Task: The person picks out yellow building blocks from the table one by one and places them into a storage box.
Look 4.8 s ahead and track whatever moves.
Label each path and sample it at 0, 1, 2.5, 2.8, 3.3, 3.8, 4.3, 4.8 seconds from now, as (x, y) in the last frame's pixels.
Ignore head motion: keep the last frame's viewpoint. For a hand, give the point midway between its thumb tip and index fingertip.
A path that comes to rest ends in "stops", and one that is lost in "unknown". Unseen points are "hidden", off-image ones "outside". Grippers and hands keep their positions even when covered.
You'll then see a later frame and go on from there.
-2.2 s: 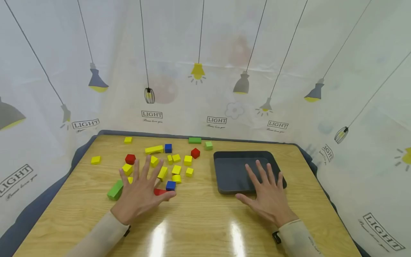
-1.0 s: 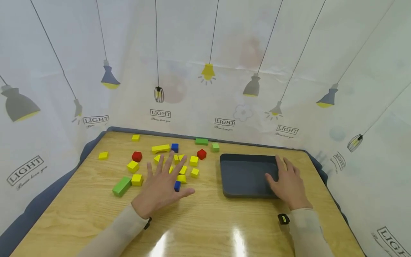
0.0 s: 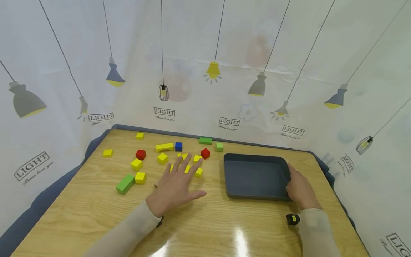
small yellow cube: (199, 173) hidden (209, 170) (230, 173) (261, 184) (265, 187) (268, 189) (268, 189)
left hand: (205, 174) (208, 174) (212, 169) (231, 172) (260, 182) (271, 187) (262, 182) (245, 175)
right hand: (287, 170) (286, 172) (280, 171) stops

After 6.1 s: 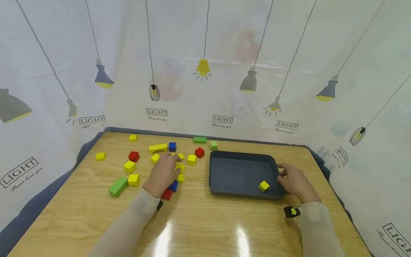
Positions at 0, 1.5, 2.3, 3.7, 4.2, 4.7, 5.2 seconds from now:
flat yellow square block: (180, 168) (185, 165) (215, 165) (255, 187) stops
left hand: (183, 165) (189, 164) (219, 164) (257, 181) (240, 174) (213, 167) (191, 172)

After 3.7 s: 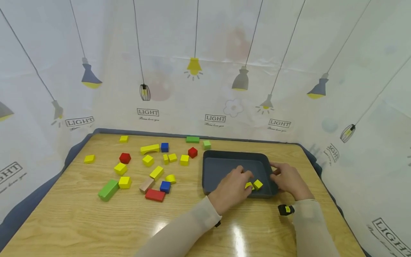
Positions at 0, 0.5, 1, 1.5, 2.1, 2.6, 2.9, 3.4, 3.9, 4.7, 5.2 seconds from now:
yellow half-round block: (170, 178) (170, 178) (170, 178) (172, 178) (174, 178) (178, 176) (183, 173) (195, 170) (208, 171) (230, 179) (240, 185)
left hand: (250, 180) (233, 173) (206, 167) (184, 173) (179, 178) (183, 175) (188, 173) (199, 170) (211, 172) (233, 179) (242, 183)

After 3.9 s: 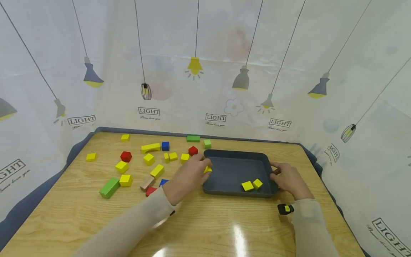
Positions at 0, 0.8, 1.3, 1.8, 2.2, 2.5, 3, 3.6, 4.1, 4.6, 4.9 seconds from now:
yellow half-round block: (208, 170) (230, 178) (240, 184) (237, 186) stops
left hand: (211, 171) (233, 178) (242, 182) (241, 182) (235, 176) (227, 168) (208, 158) (196, 158) (193, 160) stops

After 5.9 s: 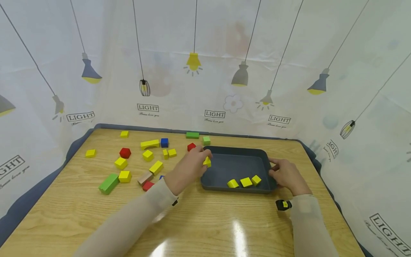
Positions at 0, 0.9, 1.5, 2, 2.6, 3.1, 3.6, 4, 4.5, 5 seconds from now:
yellow cube: (207, 162) (222, 177) (224, 183) stops
yellow rectangular block: (157, 168) (157, 168) (157, 168) (157, 168) (157, 168) (158, 166) (159, 165) (158, 165) (159, 163) (160, 160)
left hand: (210, 162) (224, 176) (228, 178) (225, 176) (201, 168) (177, 161) (166, 163) (163, 164) (165, 162) (166, 159)

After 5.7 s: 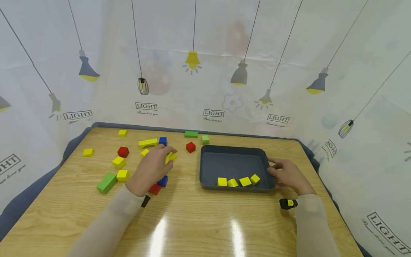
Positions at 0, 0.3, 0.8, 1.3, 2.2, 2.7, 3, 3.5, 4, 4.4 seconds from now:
yellow rectangular block: (171, 158) (174, 158) (185, 161) (196, 164) (212, 175) (213, 179) stops
left hand: (177, 156) (180, 157) (189, 159) (201, 164) (215, 173) (215, 177) (216, 178) (215, 175) (203, 164) (187, 155)

